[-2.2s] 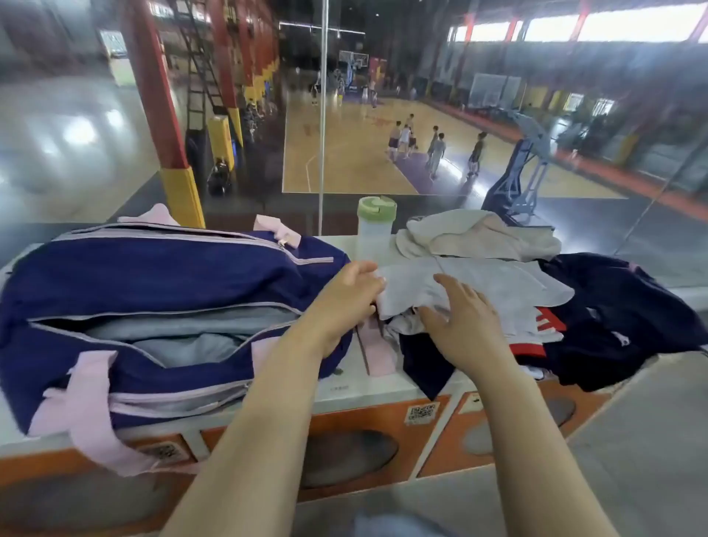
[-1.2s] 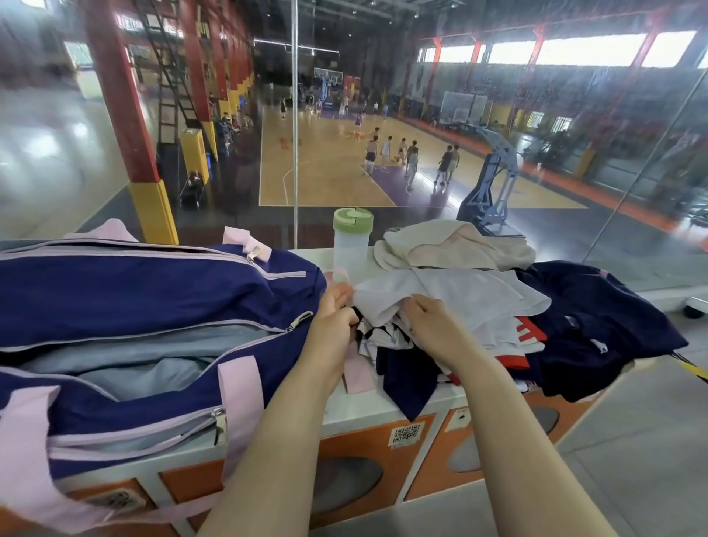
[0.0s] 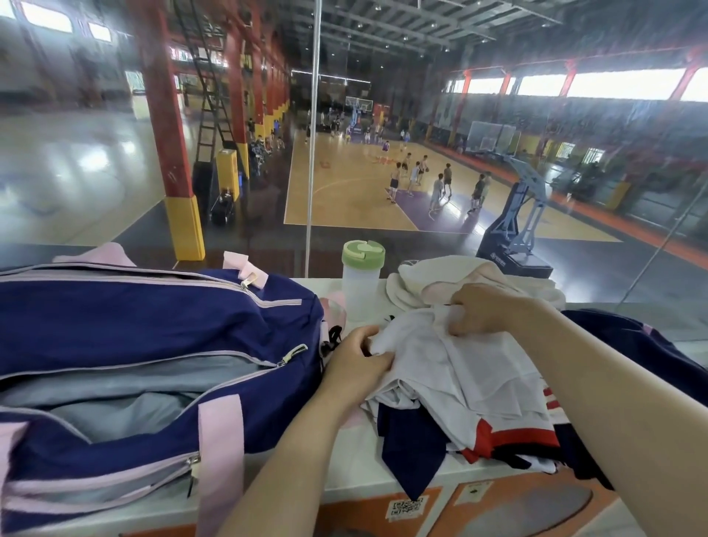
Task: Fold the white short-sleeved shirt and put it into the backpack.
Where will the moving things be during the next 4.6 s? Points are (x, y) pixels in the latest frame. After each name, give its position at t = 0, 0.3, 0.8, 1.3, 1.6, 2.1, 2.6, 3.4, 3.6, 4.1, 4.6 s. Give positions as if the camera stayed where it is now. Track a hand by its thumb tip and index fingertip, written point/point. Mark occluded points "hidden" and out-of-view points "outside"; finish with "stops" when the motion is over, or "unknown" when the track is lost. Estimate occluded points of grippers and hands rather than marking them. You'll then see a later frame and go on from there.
white shirt with red trim: (459, 376) (470, 377) (477, 369) (430, 370) (422, 370) (415, 362) (395, 356) (261, 342) (238, 346) (240, 351) (281, 363)
blue duffel bag with pink straps: (133, 382) (133, 382) (133, 382) (133, 382) (133, 382) (133, 382) (133, 382) (133, 382) (133, 382) (133, 382) (122, 369)
left hand: (392, 350)/(384, 327) (389, 349)/(388, 340) (397, 341)/(382, 336) (369, 313)/(391, 327) (397, 330)/(388, 326) (382, 349)/(376, 325) (371, 346)/(376, 334) (212, 279)/(246, 291) (200, 290)/(241, 309) (213, 309)/(232, 321) (143, 367)/(166, 353)
right hand: (447, 327)/(453, 315) (452, 320)/(475, 305) (492, 318)/(510, 315) (403, 318)/(400, 320) (377, 306)/(377, 311) (418, 326)/(442, 337) (394, 327)/(409, 324) (265, 305)/(274, 294) (233, 310)/(239, 304) (248, 299)/(252, 308) (288, 325)/(295, 332)

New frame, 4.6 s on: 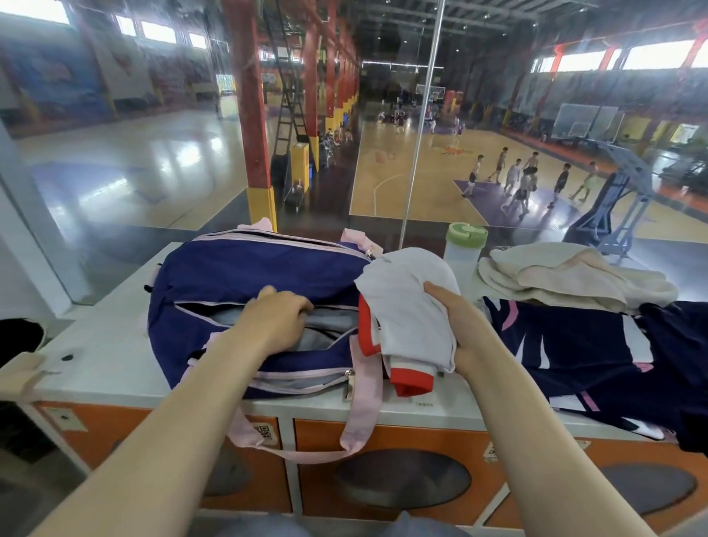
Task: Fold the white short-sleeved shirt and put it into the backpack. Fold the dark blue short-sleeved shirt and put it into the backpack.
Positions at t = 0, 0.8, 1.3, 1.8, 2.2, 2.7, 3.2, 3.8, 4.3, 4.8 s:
white shirt with red trim: (407, 316) (412, 309) (303, 289) (318, 306) (322, 307) (325, 303) (366, 295) (378, 283) (380, 293) (379, 299)
blue duffel bag with pink straps: (271, 316) (291, 302) (301, 303) (288, 303) (289, 307) (290, 299) (291, 295) (294, 300) (297, 301) (301, 307)
left hand: (302, 309)/(313, 302) (299, 243)/(324, 211) (296, 226)/(306, 230) (325, 270)/(308, 271) (326, 287)/(314, 280) (333, 285)/(323, 281) (364, 271)/(351, 278) (397, 285)/(371, 267) (368, 290)/(357, 285) (495, 327)/(484, 300)
right hand: (418, 284)/(416, 294) (421, 275)/(423, 284) (313, 264)/(315, 272) (327, 272)/(337, 276) (373, 309)/(386, 269) (388, 246)/(390, 254) (389, 236)/(388, 241) (404, 254)/(403, 258) (408, 273)/(411, 270) (550, 324)/(537, 314)

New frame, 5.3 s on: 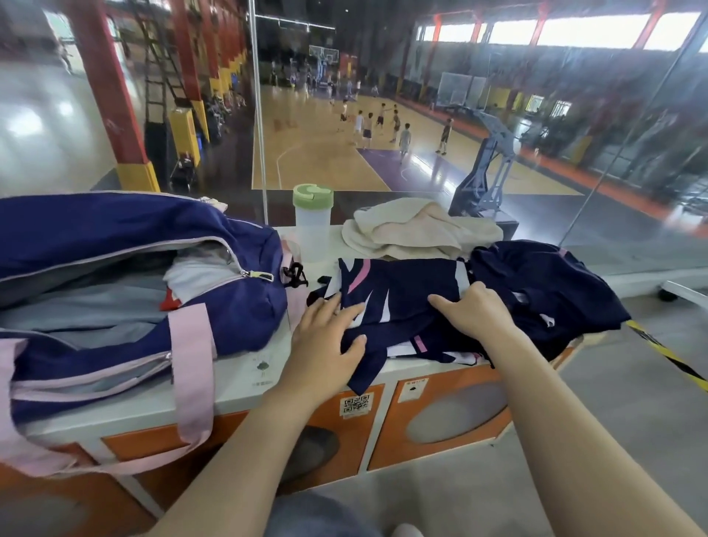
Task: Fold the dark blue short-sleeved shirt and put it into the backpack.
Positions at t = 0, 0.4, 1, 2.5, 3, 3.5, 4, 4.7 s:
dark blue shirt with pink and white pattern: (400, 304) (391, 305) (394, 304) (374, 314) (365, 309) (360, 303) (299, 273) (125, 279)
left hand: (362, 329)/(363, 296) (361, 328)/(363, 299) (360, 328)/(362, 298) (341, 301)/(327, 272) (342, 319)/(328, 288) (335, 295)/(324, 273) (259, 269)/(264, 222) (101, 264)/(72, 227)
right hand: (430, 295)/(468, 297) (427, 282)/(436, 275) (430, 255)/(441, 246) (349, 250)/(348, 253) (355, 264)/(367, 276) (364, 266)/(368, 261) (303, 235)/(305, 230) (113, 231)/(125, 246)

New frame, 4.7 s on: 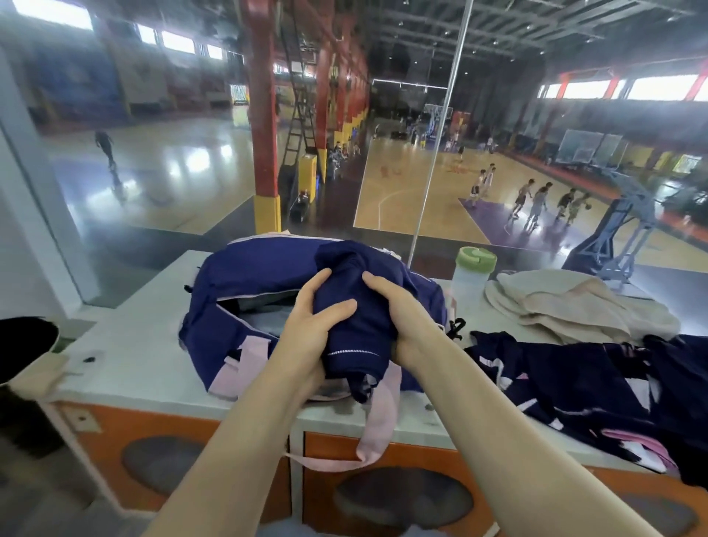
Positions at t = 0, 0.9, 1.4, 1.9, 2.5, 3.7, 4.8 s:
dark blue shirt with pink and white pattern: (357, 312) (350, 348) (342, 343) (321, 312) (302, 318) (303, 308) (309, 312)
blue duffel bag with pink straps: (293, 316) (308, 318) (314, 319) (312, 309) (309, 321) (306, 317) (290, 309)
left hand: (354, 301)/(334, 269) (308, 283)/(314, 255) (290, 279)/(306, 253) (292, 267)/(318, 234) (297, 251)/(321, 250) (343, 303)/(332, 277) (460, 335)/(462, 310)
right hand: (358, 276)/(351, 285) (350, 299)/(362, 304) (349, 299)/(358, 304) (322, 284)/(327, 283) (315, 283)/(318, 287) (332, 227)/(339, 233) (472, 333)/(467, 320)

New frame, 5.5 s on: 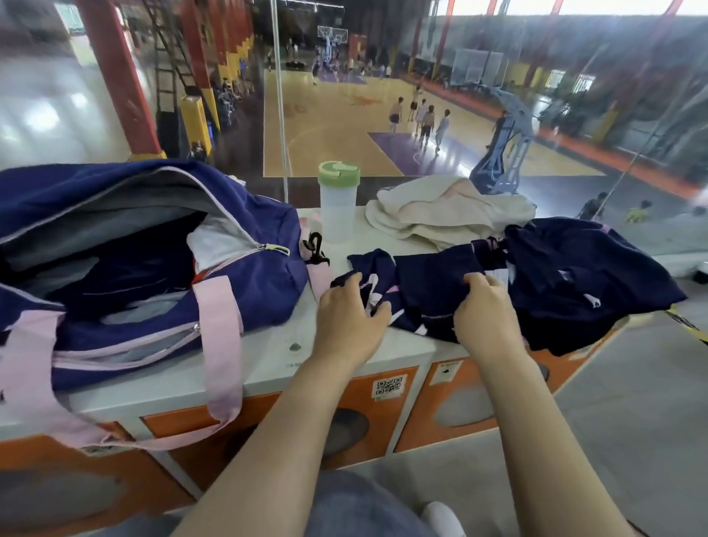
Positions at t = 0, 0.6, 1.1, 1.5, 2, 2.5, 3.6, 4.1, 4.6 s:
dark blue shirt with pink and white pattern: (426, 290) (427, 299) (409, 289) (379, 287) (374, 296) (357, 297) (184, 272) (101, 281) (72, 256)
blue duffel bag with pink straps: (133, 271) (133, 271) (133, 271) (133, 271) (133, 271) (133, 271) (159, 273) (187, 268) (182, 266)
left hand: (383, 295)/(357, 268) (396, 309)/(371, 272) (391, 304)/(374, 254) (369, 259)/(357, 251) (362, 272)/(356, 253) (343, 277)/(328, 252) (28, 251)/(29, 228) outside outside
right hand: (473, 301)/(467, 279) (451, 305)/(477, 313) (425, 270)/(424, 240) (391, 268)/(384, 251) (372, 269)/(362, 273) (381, 271)/(384, 263) (179, 236)/(183, 234) (82, 252)/(95, 261) (61, 227)/(42, 233)

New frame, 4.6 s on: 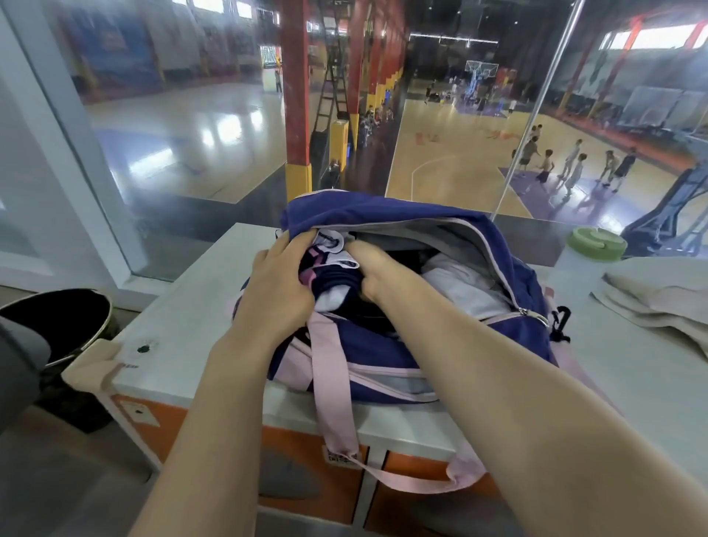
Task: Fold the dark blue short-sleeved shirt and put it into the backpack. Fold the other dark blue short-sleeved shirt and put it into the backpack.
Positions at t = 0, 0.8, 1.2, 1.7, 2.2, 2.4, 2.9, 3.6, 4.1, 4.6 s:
dark blue shirt with pink and white pattern: (332, 275) (330, 248) (332, 256) (351, 270) stops
blue duffel bag with pink straps: (393, 297) (406, 298) (406, 299) (393, 300) (406, 311) stops
left hand: (306, 277)/(316, 223) (297, 279)/(304, 220) (300, 283)/(305, 226) (358, 274)/(347, 220) (580, 350)/(569, 306) (631, 392)/(630, 346) (679, 424)/(682, 374) (673, 432)/(679, 389) (657, 379)/(645, 356) outside
right hand: (333, 250)/(321, 253) (301, 272)/(298, 255) (297, 292)/(294, 263) (356, 291)/(357, 262) (591, 374)/(574, 345) (677, 402)/(669, 366) outside outside (659, 366)/(655, 356) outside

